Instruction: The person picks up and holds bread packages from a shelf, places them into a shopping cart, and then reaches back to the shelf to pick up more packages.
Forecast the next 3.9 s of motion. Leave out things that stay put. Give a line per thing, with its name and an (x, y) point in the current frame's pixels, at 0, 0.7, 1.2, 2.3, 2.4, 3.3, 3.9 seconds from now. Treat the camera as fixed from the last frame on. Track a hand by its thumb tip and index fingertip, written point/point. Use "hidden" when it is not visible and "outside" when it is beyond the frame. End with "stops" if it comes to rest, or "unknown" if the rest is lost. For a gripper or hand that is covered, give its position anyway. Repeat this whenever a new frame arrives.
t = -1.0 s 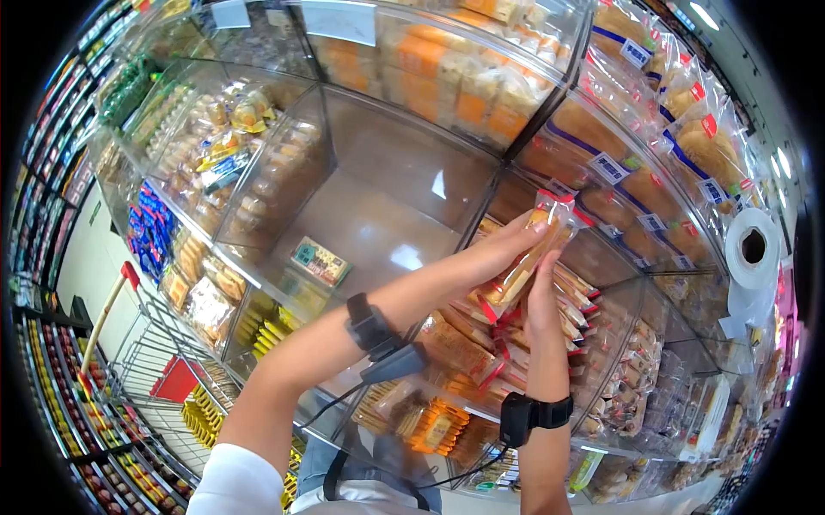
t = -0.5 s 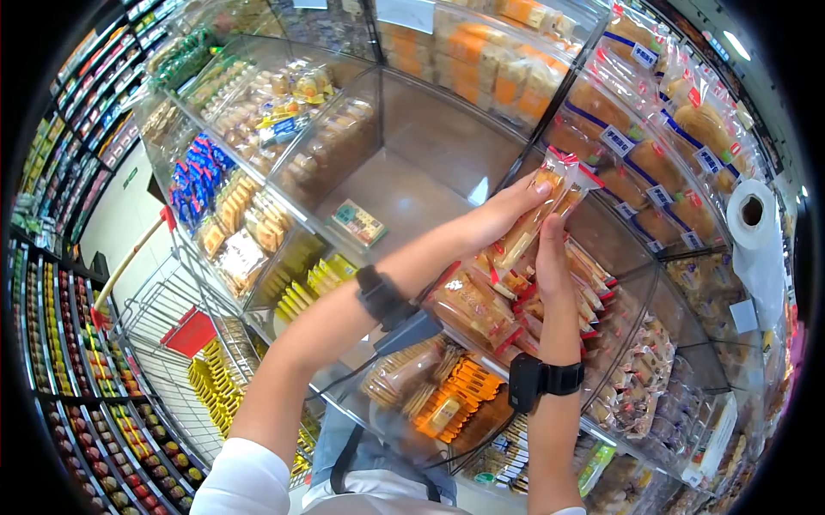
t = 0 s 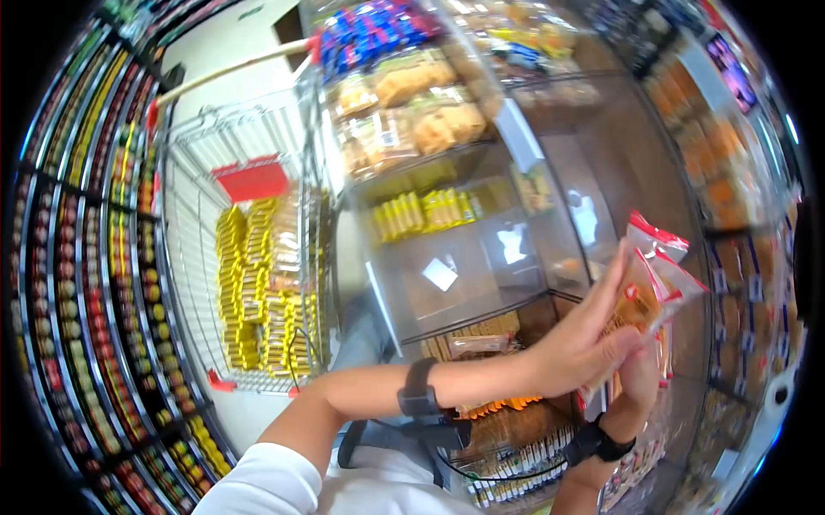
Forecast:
bunch of red-edged bread packages: (638, 299) (243, 292) (280, 296) (283, 290) (284, 287) hidden hidden
left hand: (631, 333)/(613, 249) (215, 285)/(242, 269) (260, 308)/(274, 297) (275, 315)/(290, 313) (277, 315)/(287, 319) (624, 368)/(659, 353) (624, 380)/(659, 364)
right hand: (631, 345)/(613, 301) (228, 298)/(253, 249) (255, 314)/(270, 281) (268, 313)/(268, 294) (263, 315)/(259, 303) (618, 476)/(623, 473) (620, 469)/(628, 461)

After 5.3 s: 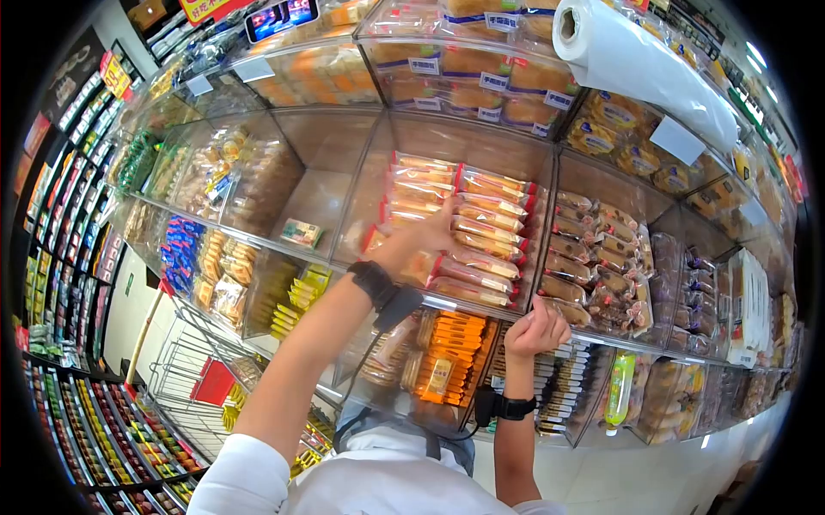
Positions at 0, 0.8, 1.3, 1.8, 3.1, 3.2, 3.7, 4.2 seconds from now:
pair of red-edged bread packages: (487, 239) (492, 239) (501, 237) (432, 289) (421, 327) (420, 326) (413, 328) (412, 331)
single red-edged bread package: (490, 223) (496, 226) (504, 225) (428, 275) (354, 282) (353, 284) stops
left hand: (464, 252)/(464, 204) (462, 238)/(457, 211) (465, 235)/(465, 209) (338, 311)/(349, 277) (328, 307)/(328, 293) (328, 308)/(327, 293) (323, 313)/(325, 296) (321, 315)/(322, 301)
right hand: (538, 311)/(539, 294) (536, 312)/(541, 295) (531, 309)/(538, 301) (373, 298)/(412, 248) (372, 339)/(382, 316) (371, 339)/(383, 316) (362, 341)/(376, 321) (360, 346)/(376, 324)

